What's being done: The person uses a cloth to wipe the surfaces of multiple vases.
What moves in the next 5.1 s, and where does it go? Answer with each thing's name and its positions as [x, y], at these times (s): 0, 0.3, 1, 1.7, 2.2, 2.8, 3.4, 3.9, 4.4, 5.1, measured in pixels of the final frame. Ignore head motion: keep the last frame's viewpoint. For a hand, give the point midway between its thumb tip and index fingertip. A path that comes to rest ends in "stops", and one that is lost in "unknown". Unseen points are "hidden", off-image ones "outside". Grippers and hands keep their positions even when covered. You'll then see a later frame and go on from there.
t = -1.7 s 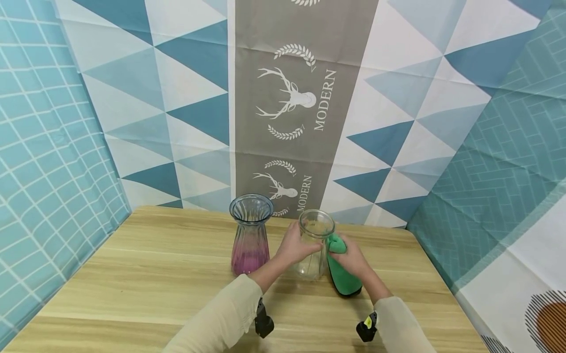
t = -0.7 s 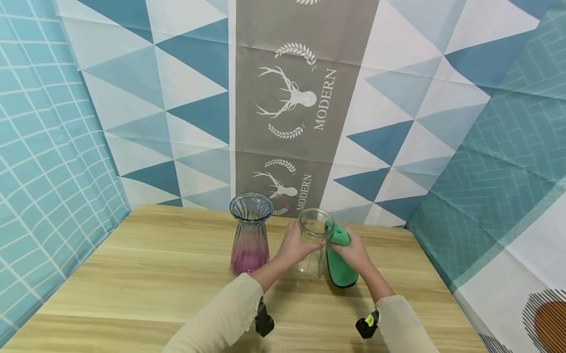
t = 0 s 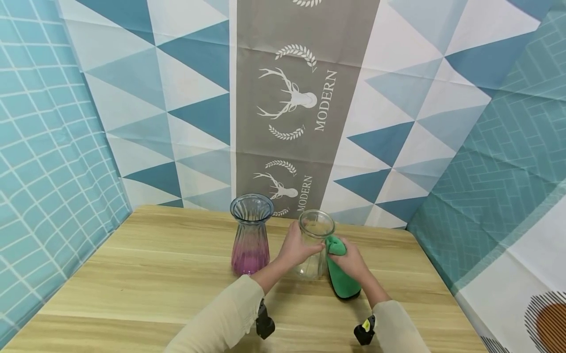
green cleaning cloth: [341, 269] [342, 269] [339, 256] [340, 267] [342, 268] [338, 256] [338, 260] [341, 269] [337, 257] [339, 263]
right hand: [325, 247] [326, 246] [328, 235] [325, 246] [325, 246] [330, 232] [324, 243] [322, 246] [327, 236] [321, 244]

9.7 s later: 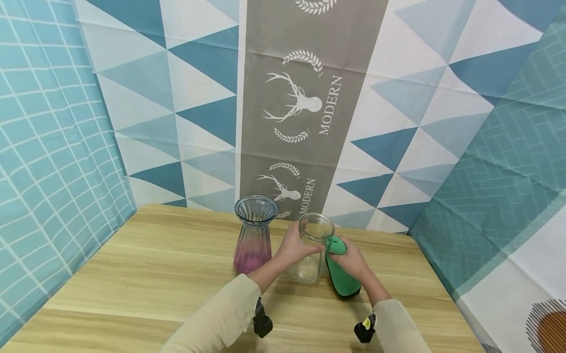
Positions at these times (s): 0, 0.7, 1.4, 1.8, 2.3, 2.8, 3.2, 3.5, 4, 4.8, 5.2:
green cleaning cloth: [341, 268] [341, 258] [343, 269] [343, 269] [340, 256] [340, 262] [342, 270] [341, 268] [340, 258] [338, 268] [340, 264]
right hand: [325, 247] [328, 237] [323, 249] [325, 248] [329, 234] [324, 242] [324, 248] [326, 247] [328, 235] [321, 246] [326, 242]

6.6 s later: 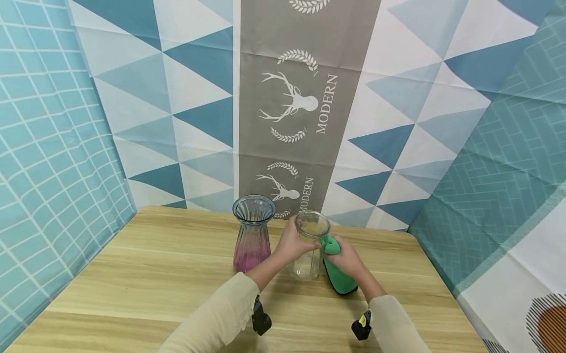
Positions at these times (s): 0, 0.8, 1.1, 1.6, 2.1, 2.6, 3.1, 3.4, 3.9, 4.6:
green cleaning cloth: [338, 267] [338, 261] [337, 256] [338, 266] [339, 269] [336, 256] [336, 259] [338, 265] [349, 270] [350, 273]
right hand: [319, 246] [323, 239] [322, 234] [319, 247] [321, 247] [324, 234] [321, 239] [320, 248] [329, 249] [334, 258]

